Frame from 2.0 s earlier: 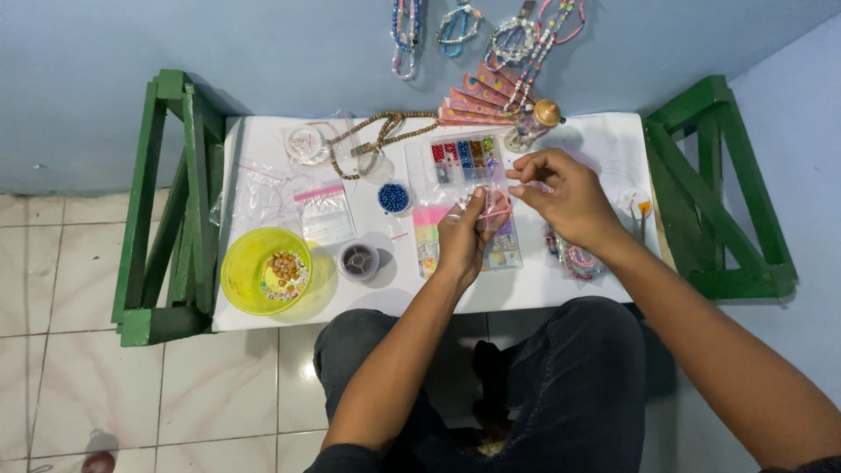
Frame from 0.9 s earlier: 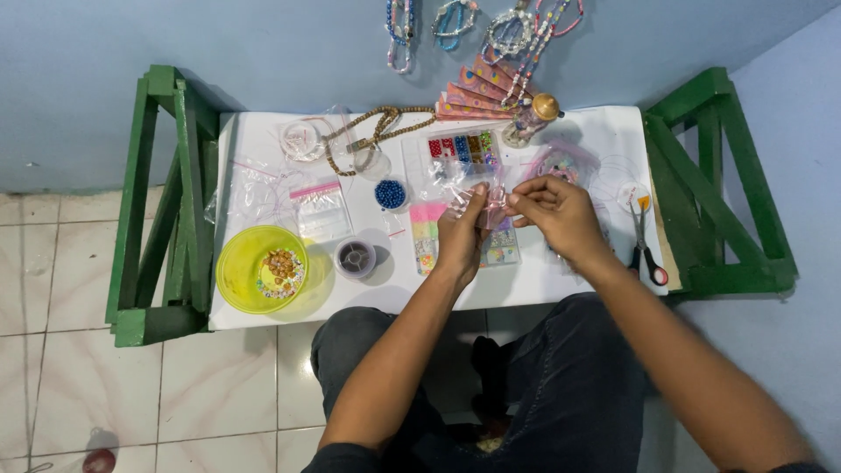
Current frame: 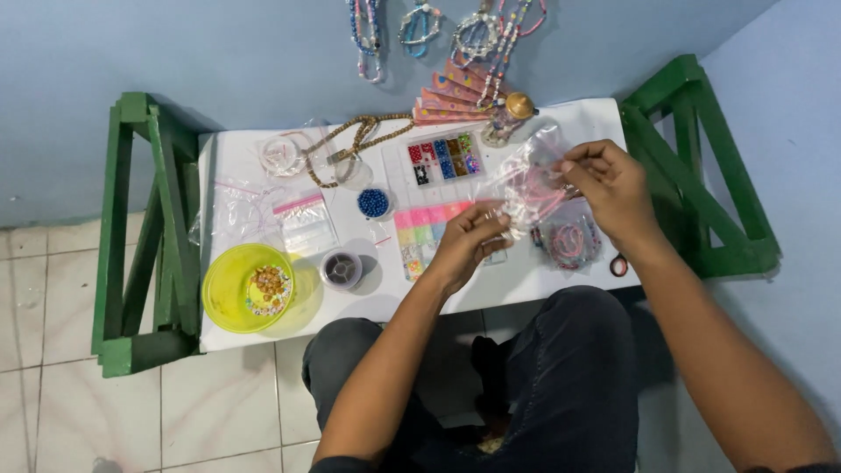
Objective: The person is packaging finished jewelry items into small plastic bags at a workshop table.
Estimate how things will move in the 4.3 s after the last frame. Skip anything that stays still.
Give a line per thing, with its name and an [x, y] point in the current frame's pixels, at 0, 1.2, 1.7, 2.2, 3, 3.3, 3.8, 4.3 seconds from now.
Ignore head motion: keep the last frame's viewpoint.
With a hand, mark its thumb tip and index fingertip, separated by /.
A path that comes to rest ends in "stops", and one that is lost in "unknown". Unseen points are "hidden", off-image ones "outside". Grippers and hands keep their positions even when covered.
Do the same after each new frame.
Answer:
clear zip bag: [528, 181] [491, 165] [492, 163] [498, 175] [487, 201] stops
pink beaded bracelet: [531, 192] [499, 191] [498, 190] [502, 197] [492, 223] stops
left hand: [507, 218]/[504, 205] [477, 195]/[468, 177] [473, 190]/[462, 172] [478, 193]/[478, 180] [482, 191]/[479, 186] stops
right hand: [564, 164]/[568, 154] [524, 178]/[521, 147] [528, 181]/[524, 158] [517, 162]/[519, 140] [512, 162]/[512, 162] [515, 163]/[514, 160] [516, 166]/[515, 160] [510, 169]/[510, 165]

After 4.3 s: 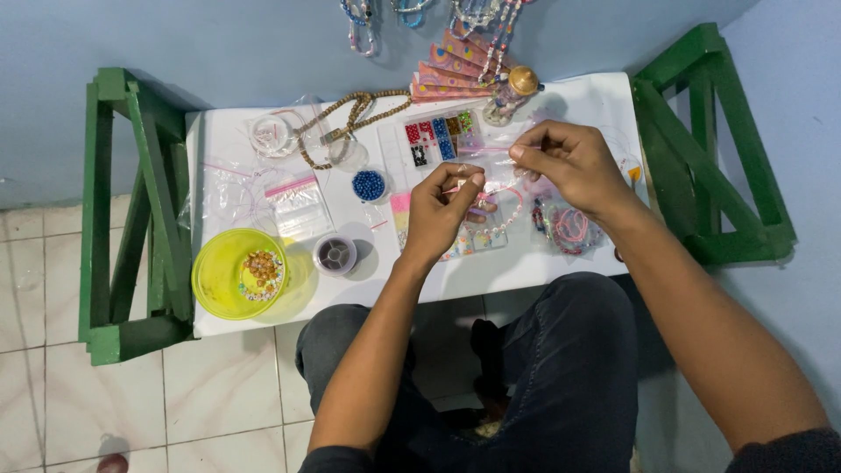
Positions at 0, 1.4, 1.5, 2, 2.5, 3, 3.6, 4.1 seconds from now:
clear zip bag: [489, 188] [483, 192] [482, 191] [488, 182] [508, 185] [511, 191] [587, 211] [578, 214]
pink beaded bracelet: [494, 208] hidden hidden hidden [505, 205] [509, 205] [578, 221] [576, 224]
left hand: [481, 177]/[482, 170] [479, 184]/[479, 174] [476, 182]/[476, 173] [469, 177]/[481, 170] [483, 182]/[481, 147] [507, 206]/[507, 193] [500, 201]/[498, 192] [499, 204]/[495, 195]
right hand: [511, 151]/[510, 147] [495, 182]/[493, 175] [500, 182]/[496, 175] [525, 176]/[521, 170] [534, 149]/[532, 150] [528, 193]/[526, 183] [606, 209]/[618, 177] [593, 232]/[609, 194]

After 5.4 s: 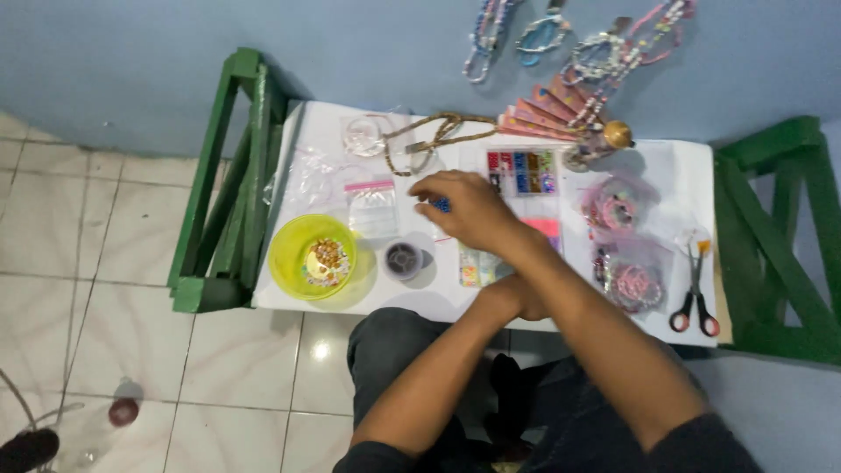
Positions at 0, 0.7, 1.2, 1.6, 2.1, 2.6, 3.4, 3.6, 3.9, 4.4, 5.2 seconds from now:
clear zip bag: hidden hidden [413, 169] [529, 162] [608, 254] [588, 254] [579, 247] [577, 244] [575, 249] [581, 239] [588, 256]
left hand: [556, 300]/[537, 299] [463, 280]/[477, 264] [528, 255]/[542, 223] [540, 251]/[550, 190] [591, 254]/[591, 256] [579, 247]/[576, 223] [587, 245]/[589, 250] [587, 251]/[582, 258] [583, 257]/[567, 261] [591, 249]/[574, 254] [580, 251]/[564, 259]
right hand: [423, 207]/[412, 194] [401, 234]/[392, 210] [409, 183]/[404, 182] [557, 185]/[548, 185] [626, 270]/[647, 239] [603, 258]/[603, 252] [579, 254]/[585, 247] [581, 251]/[587, 247] [582, 253]/[586, 256] [590, 253]/[588, 251] [601, 251]/[603, 249]

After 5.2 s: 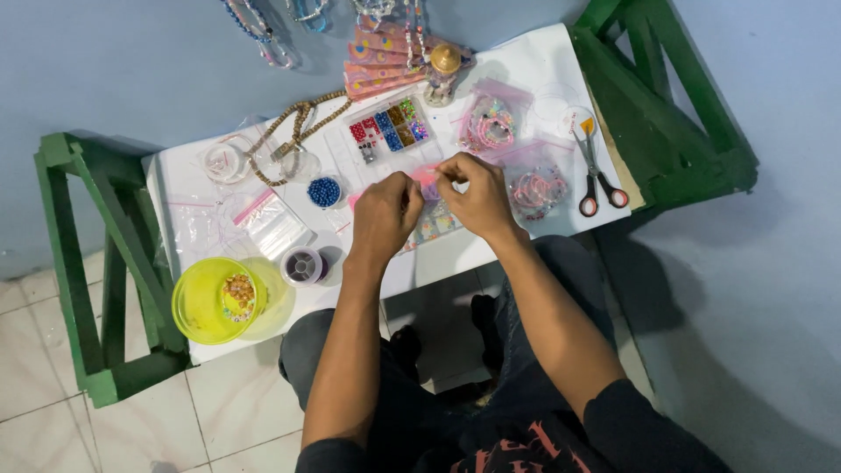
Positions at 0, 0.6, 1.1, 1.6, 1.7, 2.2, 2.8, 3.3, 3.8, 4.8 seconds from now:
left hand: [417, 187]/[410, 201] [434, 193]/[421, 183] [415, 174]/[428, 150] [403, 170]/[402, 166] [411, 170]/[405, 166] [407, 170]/[391, 147] [418, 172]/[425, 179] [397, 163]/[375, 154] [394, 166]/[403, 183] [376, 163]/[373, 154]
right hand: [439, 176]/[439, 174] [443, 160]/[444, 159] [427, 171]/[449, 142] [427, 181]/[443, 136] [426, 178]/[442, 135] [425, 186]/[440, 179] [423, 182]/[424, 169] [438, 174]/[443, 167] [450, 153]/[445, 181] [434, 186]/[430, 181]

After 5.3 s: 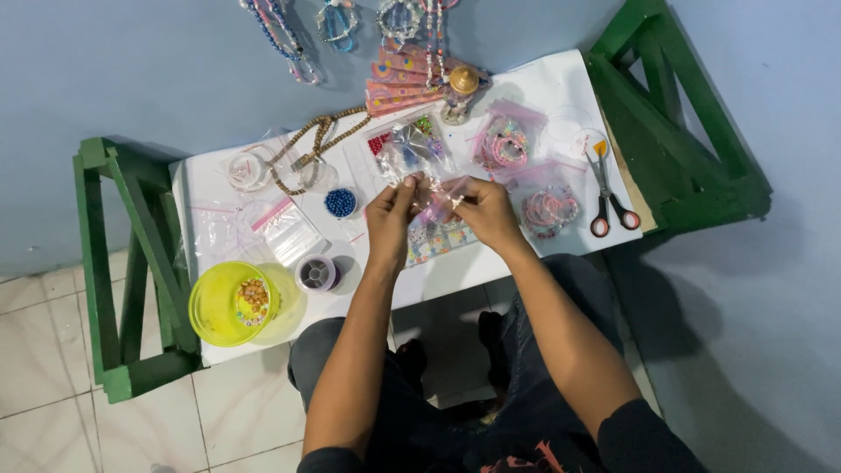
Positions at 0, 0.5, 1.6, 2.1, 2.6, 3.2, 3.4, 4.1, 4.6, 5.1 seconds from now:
clear zip bag: [418, 171] [415, 180] [372, 168] [381, 174] [385, 181] [415, 188] [434, 207] [451, 219] stops
blue beaded bracelet: [277, 29] [277, 29] [270, 21] [243, 16] [479, 148] [460, 257] [468, 251] [467, 226] [465, 219] [458, 217]
left hand: [413, 177]/[420, 172] [425, 179]/[431, 180] [391, 174]/[399, 190] [380, 172]/[395, 177] [371, 168]/[390, 171] [413, 182]/[430, 184] [426, 184]/[445, 189] [440, 193]/[458, 206] stops
right hand: [439, 198]/[437, 195] [448, 186]/[450, 175] [262, 3]/[277, 15] outside [493, 111]/[483, 122] [455, 246]/[442, 227] [457, 237]/[447, 222] [473, 238]/[472, 217] [471, 235]/[471, 198] [468, 220]/[462, 196]

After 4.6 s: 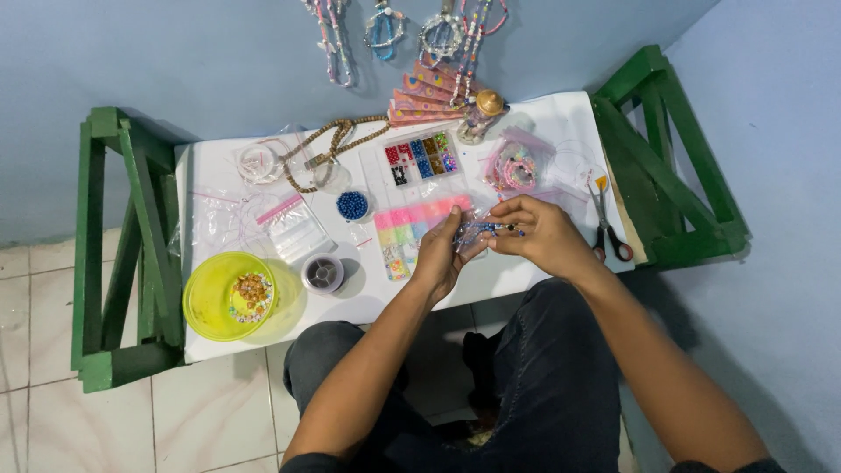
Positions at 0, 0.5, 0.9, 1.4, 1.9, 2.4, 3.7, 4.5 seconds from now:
clear zip bag: [467, 229] [467, 228] [460, 221] [458, 214] [488, 218] [510, 205] [504, 204] [475, 193]
blue beaded bracelet: [484, 231] [479, 228] [464, 221] [444, 202] [462, 208] [497, 227] [507, 225] [481, 210]
left hand: [457, 206]/[474, 215] [456, 205]/[476, 216] [446, 200]/[470, 210] [455, 199]/[470, 212] [459, 206]/[452, 193] [495, 235]/[486, 218] [501, 240]/[499, 233] [486, 231]/[464, 187]
right hand: [491, 246]/[492, 212] [490, 232]/[486, 208] [488, 230]/[486, 204] [489, 219]/[513, 188] [524, 218]/[517, 202] [527, 192]/[543, 162] [515, 215]/[496, 150] [494, 200]/[483, 148]

